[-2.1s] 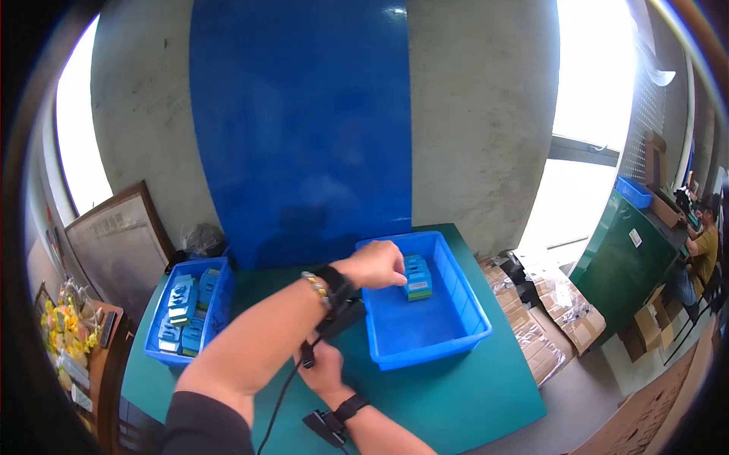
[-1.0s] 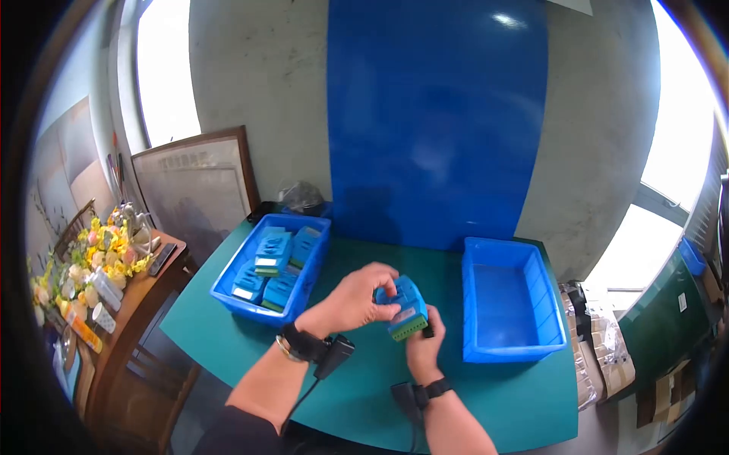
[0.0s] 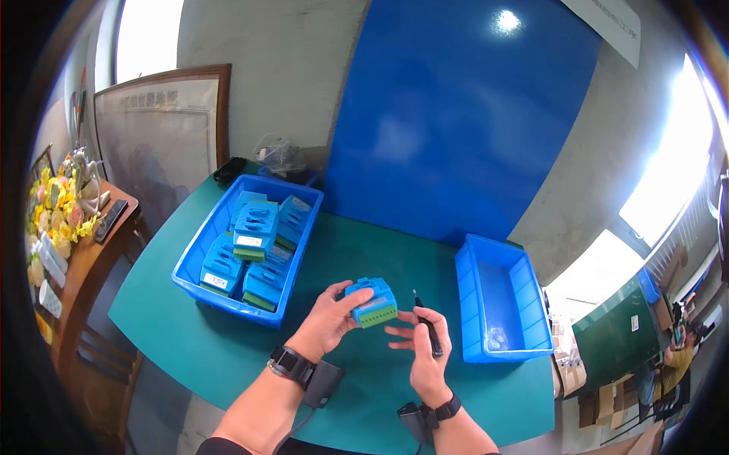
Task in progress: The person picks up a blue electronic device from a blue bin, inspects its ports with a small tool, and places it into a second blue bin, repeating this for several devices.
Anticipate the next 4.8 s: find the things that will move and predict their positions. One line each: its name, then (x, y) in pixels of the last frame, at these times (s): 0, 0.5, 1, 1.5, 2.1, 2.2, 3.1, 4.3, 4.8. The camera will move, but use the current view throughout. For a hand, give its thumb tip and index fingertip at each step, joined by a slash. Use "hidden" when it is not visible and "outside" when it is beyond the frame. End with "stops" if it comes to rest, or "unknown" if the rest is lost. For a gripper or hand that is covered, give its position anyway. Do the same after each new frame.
black tweezers: (428, 326) (410, 354) (414, 353) (396, 360) (441, 333) (438, 322) (423, 324) (416, 350) (416, 358)
left hand: (368, 292)/(353, 284) (360, 291)/(347, 285) (361, 291)/(346, 286) (364, 295)/(346, 287) (369, 301)/(348, 283) (375, 312)/(357, 277) (365, 288)/(383, 303) (372, 298)/(366, 285) (372, 294)/(364, 287)
right hand: (416, 324)/(416, 309) (410, 358)/(408, 345) (417, 356)/(412, 345) (392, 362)/(389, 351) (436, 336)/(436, 325) (420, 327)/(433, 313) (399, 332)/(419, 323) (422, 348)/(416, 342) (421, 358)/(416, 348)

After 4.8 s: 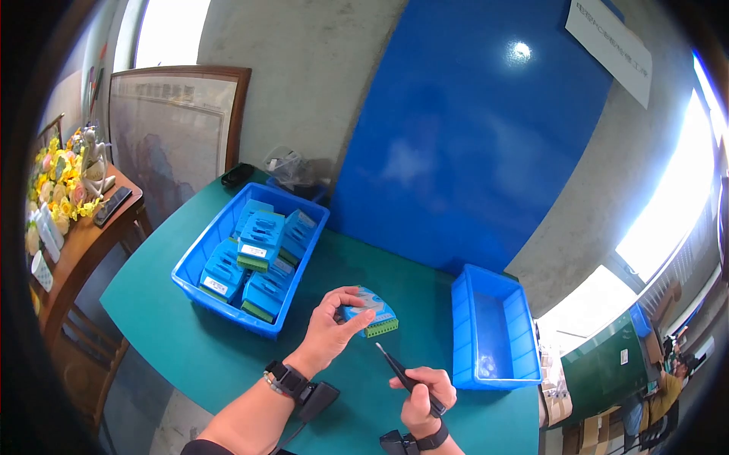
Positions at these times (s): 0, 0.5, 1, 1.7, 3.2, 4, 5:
blue electronic module with green terminals: (372, 313) (365, 308) (363, 305) (363, 306) (364, 308) (451, 345) (482, 309)
black tweezers: (410, 380) (407, 377) (418, 371) (421, 361) (426, 368) (500, 354) (495, 307)
left hand: (372, 315)/(363, 307) (374, 328)/(362, 310) (370, 326)/(361, 308) (371, 333)/(366, 314) (368, 324)/(361, 305) (387, 333)/(400, 344) (365, 320)/(366, 325)
right hand: (415, 380)/(410, 370) (406, 373)/(406, 368) (421, 366)/(418, 362) (444, 345)/(412, 354) (442, 353)/(420, 354) (468, 358)/(486, 345) (487, 309)/(490, 302)

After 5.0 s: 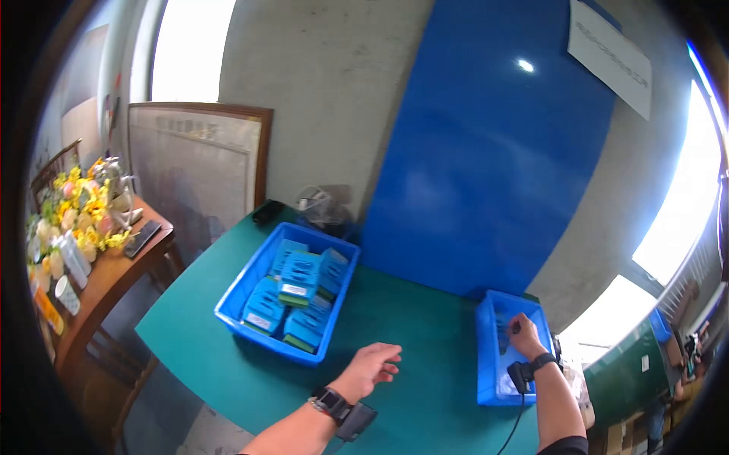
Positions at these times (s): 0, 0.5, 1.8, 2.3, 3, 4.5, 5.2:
blue electronic module with green terminals: (298, 279) (298, 279) (338, 287) (398, 354) (389, 348) (411, 346) (426, 387)
black tweezers: (516, 328) (529, 325) (435, 372) (434, 371) (423, 401) (445, 377) (473, 374)
left hand: (397, 348)/(397, 351) (402, 348)/(402, 351) (340, 269)/(341, 268) (380, 333)/(403, 336) (370, 332)/(390, 336) (383, 339)/(400, 348) (416, 370)/(423, 368)
right hand: (508, 330)/(511, 324) (516, 329)/(521, 320) (424, 373)/(429, 368) (423, 366)/(428, 353) (404, 391)/(419, 389) (420, 372)/(440, 361) (456, 361)/(469, 354)

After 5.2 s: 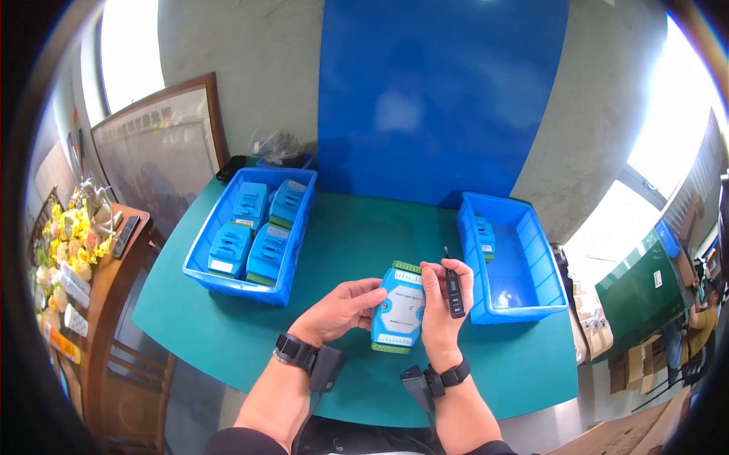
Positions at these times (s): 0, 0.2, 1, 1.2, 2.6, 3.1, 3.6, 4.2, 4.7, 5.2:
blue electronic module with green terminals: (399, 307) (388, 285) (352, 261) (352, 261) (357, 265) (353, 267) (357, 270) (372, 277) (444, 228) (509, 241)
black tweezers: (452, 286) (455, 285) (411, 321) (409, 320) (420, 314) (409, 321) (399, 328) (426, 289) (494, 245) (524, 235)
left hand: (380, 286)/(394, 285) (361, 266)/(384, 270) (327, 247)/(345, 246) (327, 247)/(343, 243) (328, 249)/(352, 252) (326, 252)/(355, 259) (329, 252)/(357, 258) (349, 259)/(398, 282) (356, 261)/(386, 276) (358, 268)/(363, 273)
right hand: (428, 271)/(443, 262) (442, 267)/(450, 253) (395, 300)/(400, 309) (393, 301)/(397, 311) (418, 292)/(410, 294) (396, 305)/(396, 304) (382, 314)/(384, 306) (387, 304)/(415, 270) (461, 255)/(481, 219) (509, 244)/(524, 228)

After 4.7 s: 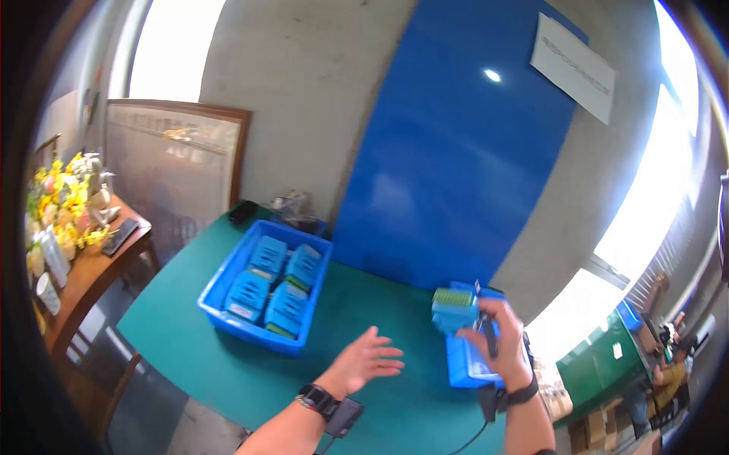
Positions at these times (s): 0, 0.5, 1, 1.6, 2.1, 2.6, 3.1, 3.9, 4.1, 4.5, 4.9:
blue electronic module with green terminals: (454, 312) (485, 323) stops
blue electronic module with green terminals: (247, 295) (247, 295) (247, 295) (247, 295) (247, 295) (252, 294) (346, 330) (368, 334) stops
black tweezers: (487, 325) (498, 318) (500, 323) (519, 297) (403, 364) (402, 361) (408, 362) (414, 372) (409, 379) (407, 380) (401, 381)
left hand: (373, 329)/(390, 343) (370, 334)/(370, 338) (376, 335)/(377, 338) (379, 335)/(380, 337) (293, 262)/(292, 261) (263, 295)/(240, 280) (343, 305)/(354, 312) (358, 323)/(371, 320) (358, 324)/(365, 320) stops
right hand: (463, 331)/(480, 307) (485, 325)/(498, 313) (496, 322)/(496, 318) (513, 286)/(505, 279) (394, 347)/(383, 342) (389, 346)/(379, 344) (398, 347)/(387, 342) (405, 362)/(412, 362) (396, 365)/(404, 364) (393, 365)/(401, 365) (387, 366)/(396, 367)

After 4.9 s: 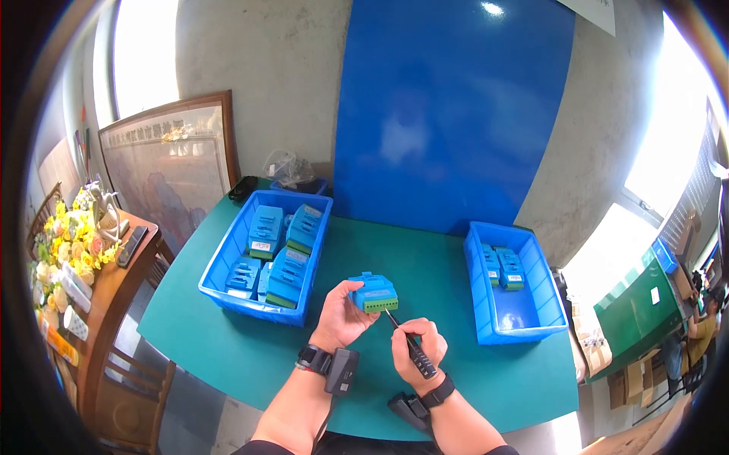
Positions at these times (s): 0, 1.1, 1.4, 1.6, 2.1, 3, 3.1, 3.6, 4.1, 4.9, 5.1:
blue electronic module with green terminals: (374, 292) (368, 292) (371, 293) (382, 297) (411, 283) (370, 286) stops
black tweezers: (411, 346) (407, 347) (424, 333) (428, 316) (443, 314) (431, 336) (427, 335) (415, 343) stops
left hand: (360, 282)/(369, 278) (353, 282)/(372, 279) (358, 287)/(376, 277) (373, 303)/(382, 275) (380, 286)/(388, 284) (360, 279)/(370, 273) (363, 280)/(371, 272) (370, 287)/(357, 265) (375, 294)/(352, 255) stops
right hand: (394, 330)/(404, 329) (391, 332)/(398, 330) (412, 317)/(419, 311) (408, 304)/(412, 299) (414, 304)/(435, 293) (424, 316)/(405, 319) (418, 316)/(401, 320) (397, 328)/(388, 324) (395, 332)/(402, 327) (396, 330)/(400, 329) (400, 328)/(405, 328)

